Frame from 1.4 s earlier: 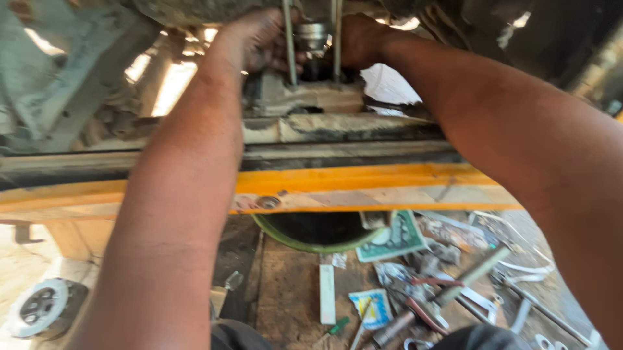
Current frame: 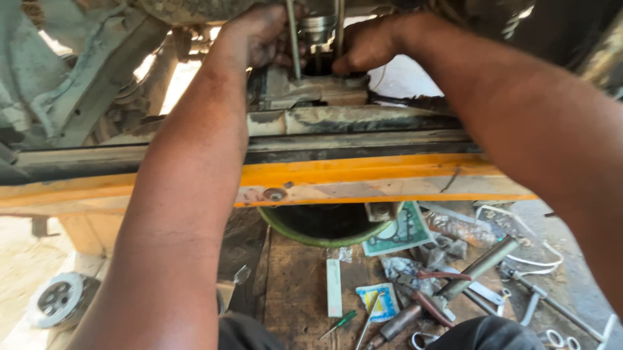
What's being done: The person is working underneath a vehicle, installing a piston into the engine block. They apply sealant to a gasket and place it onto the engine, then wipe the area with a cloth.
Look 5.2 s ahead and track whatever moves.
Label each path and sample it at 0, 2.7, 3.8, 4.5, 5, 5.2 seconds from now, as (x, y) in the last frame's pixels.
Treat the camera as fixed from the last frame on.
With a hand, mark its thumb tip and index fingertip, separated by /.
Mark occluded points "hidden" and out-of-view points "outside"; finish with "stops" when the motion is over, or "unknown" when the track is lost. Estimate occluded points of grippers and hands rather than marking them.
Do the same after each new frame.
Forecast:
green and white gasket packet: (401, 231) (401, 231) (367, 322) (335, 286) (363, 322) (361, 325)
metal cylinder gasket: (391, 230) (391, 230) (365, 327) (334, 295) (361, 322) (359, 324)
left hand: (302, 2)/(307, 25) (362, 123)/(375, 104) (392, 305)/(390, 239) (341, 267)/(340, 258) (370, 278)/(373, 266) (374, 280)/(375, 274)
right hand: (332, 70)/(340, 57) (457, 234)/(460, 229) (414, 307)/(397, 293) (361, 339)/(350, 322) (391, 289)/(389, 281) (388, 289)/(387, 284)

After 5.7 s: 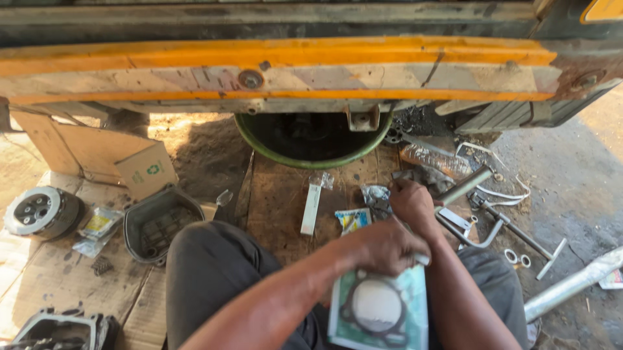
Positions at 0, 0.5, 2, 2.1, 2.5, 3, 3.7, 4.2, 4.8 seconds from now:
green and white gasket packet: (380, 304) (364, 228) (356, 189) (359, 191) (360, 189) (362, 187) (361, 194) (369, 190) (410, 185)
metal cylinder gasket: (376, 305) (365, 233) (354, 191) (359, 192) (360, 191) (361, 188) (360, 195) (369, 188) (346, 191)
left hand: (412, 263)/(423, 261) (371, 184)/(370, 187) (346, 163)/(348, 159) (339, 161)/(344, 154) (344, 164)/(341, 160) (344, 169)/(343, 160) (347, 177)/(350, 164) (344, 177)/(346, 173) (326, 177)/(326, 172)
right hand: (388, 183)/(388, 187) (368, 195)/(364, 198) (378, 185)/(379, 181) (383, 178)/(385, 182) (385, 177)/(383, 181) (385, 177)/(380, 179) (381, 181)/(376, 183) (393, 174)/(392, 171) (420, 173)/(432, 172)

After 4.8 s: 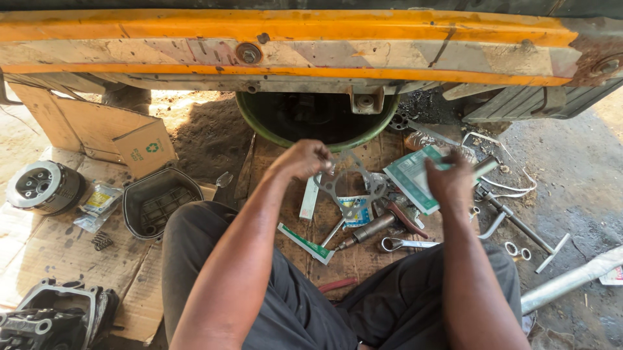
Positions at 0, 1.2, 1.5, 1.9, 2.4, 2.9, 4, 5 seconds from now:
green and white gasket packet: (417, 177) (432, 177) stops
metal cylinder gasket: (349, 182) (343, 202) stops
long white sealant box: (310, 198) (371, 162) (374, 167) (377, 164) (412, 151) (383, 166) (370, 189) (370, 189)
sealant tube with red band: hidden hidden hidden hidden hidden (342, 159) (365, 164) (366, 162)
left hand: (329, 167)/(329, 162) (365, 169)/(351, 156) (359, 167)/(352, 158) (353, 160)/(343, 159) (330, 138)/(337, 163) (333, 146)/(339, 159) (347, 161)/(356, 160) (364, 168)/(355, 159)
right hand: (428, 165)/(440, 164) (396, 153)/(383, 167) (399, 155)/(385, 168) (401, 148)/(389, 163) (430, 141)/(454, 133) (400, 157)/(408, 145) (393, 158)/(389, 172) (394, 157)/(393, 162)

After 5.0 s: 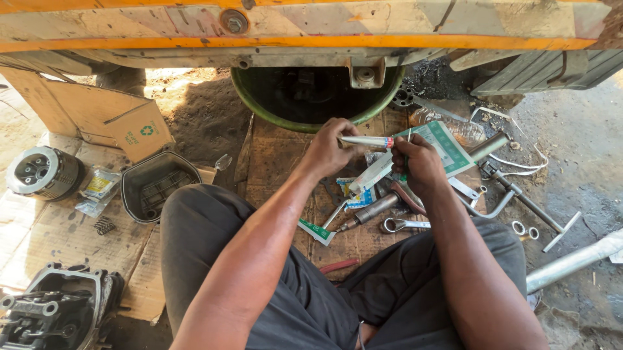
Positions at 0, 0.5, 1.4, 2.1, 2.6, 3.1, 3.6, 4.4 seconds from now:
sealant tube with red band: (367, 142) (368, 145) (361, 136) (352, 130) (363, 155) (357, 156) (350, 158) (356, 155)
left hand: (365, 148)/(356, 139) (361, 156)/(363, 146) (359, 144)/(361, 135) (360, 135)/(360, 133) (368, 159)/(364, 147) (367, 168)/(365, 156) (358, 172)/(358, 161) (365, 164)/(366, 156)
right hand: (398, 137)/(396, 142) (394, 138)/(394, 144) (392, 190)/(394, 167) (363, 190)/(371, 186) (381, 160)/(382, 150) (375, 165)/(376, 159) (366, 169)/(366, 166) (382, 154)/(379, 156)

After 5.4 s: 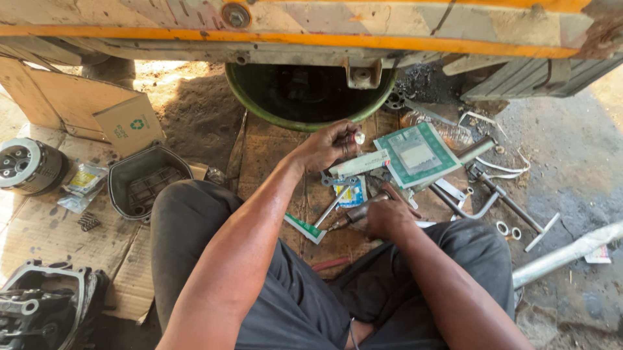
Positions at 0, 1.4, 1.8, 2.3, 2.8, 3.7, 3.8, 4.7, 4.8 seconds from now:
metal cylinder gasket: (336, 179) (336, 179) (336, 179) (336, 179) (336, 179) (339, 177) (339, 175) (336, 150) (336, 150)
sealant tube with red band: (354, 139) (338, 156) (337, 160) (343, 167) (335, 135) (407, 127) (401, 130) stops
small green-handled screwdriver: hidden (349, 164) (351, 181) (352, 200) (354, 217) (342, 235) stops
left hand: (360, 149)/(363, 138) (344, 167)/(347, 160) (334, 172)/(342, 164) (344, 175)/(338, 175) (340, 151)/(336, 145) (317, 189)/(335, 172) (323, 175)/(335, 167) (335, 177)/(334, 175) (325, 171)/(325, 165)
right hand: (369, 237)/(377, 224) (359, 172)/(348, 162) (354, 175)/(346, 161) (353, 176)/(347, 169) (364, 219)/(357, 221) (399, 144)/(392, 131) (396, 147)/(388, 136) (403, 140)/(392, 135) (404, 140)/(392, 135)

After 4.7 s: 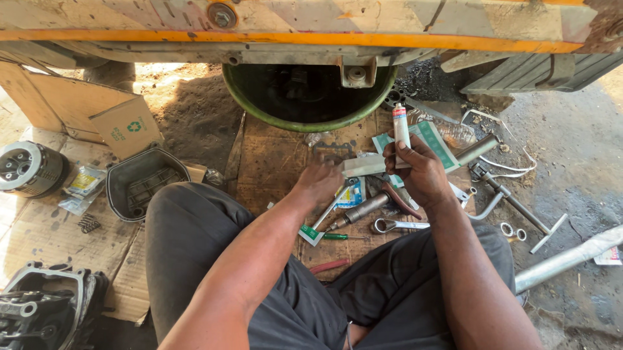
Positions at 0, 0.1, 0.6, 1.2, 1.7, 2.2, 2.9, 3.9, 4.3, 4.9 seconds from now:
metal cylinder gasket: (334, 153) (334, 153) (330, 152) (339, 142) (348, 142) (349, 137) (349, 120) (338, 108) (337, 106) (339, 114)
long white sealant box: (364, 166) (362, 165) (355, 128) stops
sealant tube with red band: (401, 131) (400, 132) (376, 146) (366, 149) (359, 148) (354, 150) (349, 156) (362, 151) (371, 147) (378, 142)
left hand: (334, 179)/(334, 177) (324, 172)/(324, 166) (316, 146)/(319, 141) (331, 133)/(338, 128) (339, 134)/(348, 128) (335, 129)/(344, 122) (329, 112)/(338, 105) (315, 98)/(324, 89) (313, 97)/(323, 87) (318, 99)/(328, 91)
right hand: (402, 142)/(391, 137) (403, 142)/(391, 136) (382, 159)/(369, 147) (373, 157)/(368, 153) (369, 158)/(364, 156) (363, 158)/(362, 156) (360, 162)/(360, 158) (372, 156)/(373, 157) (379, 153)/(381, 153) (386, 147)/(387, 148)

